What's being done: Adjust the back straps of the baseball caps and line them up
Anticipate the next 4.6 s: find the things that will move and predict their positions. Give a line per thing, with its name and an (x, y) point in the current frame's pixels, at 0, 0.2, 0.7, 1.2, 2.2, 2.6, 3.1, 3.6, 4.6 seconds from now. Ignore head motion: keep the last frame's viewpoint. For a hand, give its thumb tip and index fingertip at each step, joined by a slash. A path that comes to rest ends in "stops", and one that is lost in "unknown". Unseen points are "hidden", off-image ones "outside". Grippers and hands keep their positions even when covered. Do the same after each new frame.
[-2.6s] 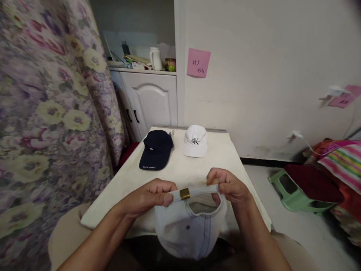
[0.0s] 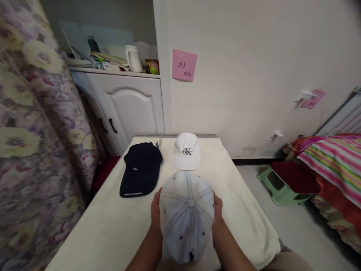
light blue baseball cap: (187, 218) (188, 217) (186, 220) (183, 223) (186, 226) (189, 228) (190, 228) (188, 232) (212, 142)
right hand: (210, 192)/(201, 192) (211, 188)/(203, 187) (209, 186)/(205, 183) (210, 195)/(195, 193) (210, 190)/(201, 185) (214, 191)/(203, 189) (229, 254)/(226, 261) outside/(207, 266) (222, 155)/(221, 154)

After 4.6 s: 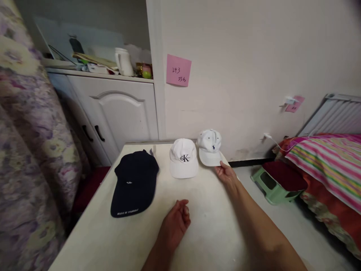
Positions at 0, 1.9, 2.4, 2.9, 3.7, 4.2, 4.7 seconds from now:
left hand: (181, 201)/(187, 203) (185, 202)/(187, 203) (186, 203)/(188, 203) (186, 203)/(188, 203) (165, 225)/(166, 220) (135, 236)/(134, 226) (152, 232)/(153, 229)

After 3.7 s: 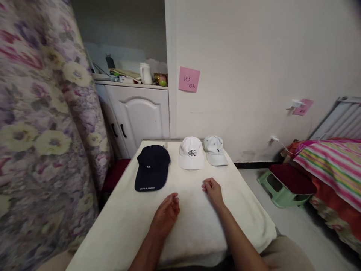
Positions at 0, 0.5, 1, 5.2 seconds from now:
light blue baseball cap: (215, 150) (215, 150) (215, 150) (190, 204)
left hand: (175, 198)/(176, 194) (154, 201)/(152, 196) (166, 200)/(166, 200) (171, 184)/(175, 181)
right hand: (204, 181)/(205, 182) (204, 182)/(206, 183) (218, 170)/(218, 171) (217, 206)/(205, 207)

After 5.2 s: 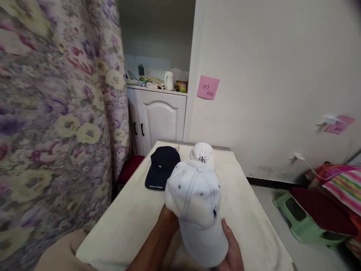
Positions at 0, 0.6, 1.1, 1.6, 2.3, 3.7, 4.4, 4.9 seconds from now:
light blue baseball cap: (196, 210) (197, 210) (204, 211) (210, 216) (237, 172) (228, 160) stops
left hand: (179, 186)/(183, 184) (188, 198)/(187, 195) unknown
right hand: (223, 219)/(210, 217) (224, 220)/(210, 214) (235, 224)/(219, 220) (246, 244)/(237, 232) (254, 189)/(253, 182) (235, 178)/(237, 174) (233, 176)/(234, 174) (230, 179)/(232, 181)

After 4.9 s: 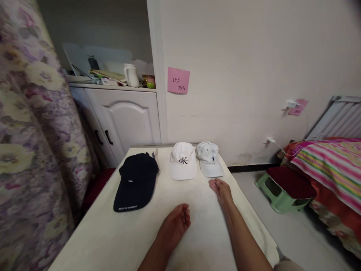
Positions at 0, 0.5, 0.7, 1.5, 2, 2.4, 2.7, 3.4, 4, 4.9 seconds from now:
navy baseball cap: (136, 181) (136, 181) (136, 181) (136, 181) (136, 181) (136, 179) (137, 174) (178, 185) (205, 204) (204, 248)
left hand: (184, 207)/(186, 207) (154, 222)/(154, 216) (129, 226)/(127, 218) (129, 228)/(127, 218) (128, 227)/(127, 215) (124, 212)/(123, 205) (124, 188)/(123, 177) (162, 215)/(156, 197) (184, 218)/(182, 207) (196, 248)/(198, 230)
right hand: (213, 179)/(215, 180) (196, 200)/(196, 205) (196, 200)/(196, 203) (197, 199)/(197, 202) (196, 199)/(197, 202) (196, 198)/(197, 201) (196, 197)/(196, 201) (201, 191)/(195, 194) (226, 190)/(224, 187) (225, 238)/(220, 233)

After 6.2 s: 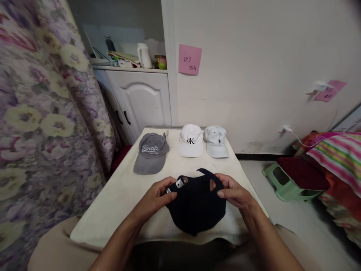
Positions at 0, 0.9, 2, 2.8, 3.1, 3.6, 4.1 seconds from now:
navy baseball cap: (197, 203) (204, 205) (203, 204) (202, 202) (202, 204) (199, 207) (197, 207)
left hand: (180, 193)/(181, 192) (196, 196)/(196, 198) (189, 190)/(189, 193) (182, 190)/(186, 194) (182, 194)/(187, 198) stops
right hand: (219, 196)/(212, 188) (209, 184)/(214, 186) (223, 181)/(224, 179) (221, 167)/(220, 168) (204, 178)/(204, 183) (196, 189)/(196, 194) (194, 192)/(195, 196)

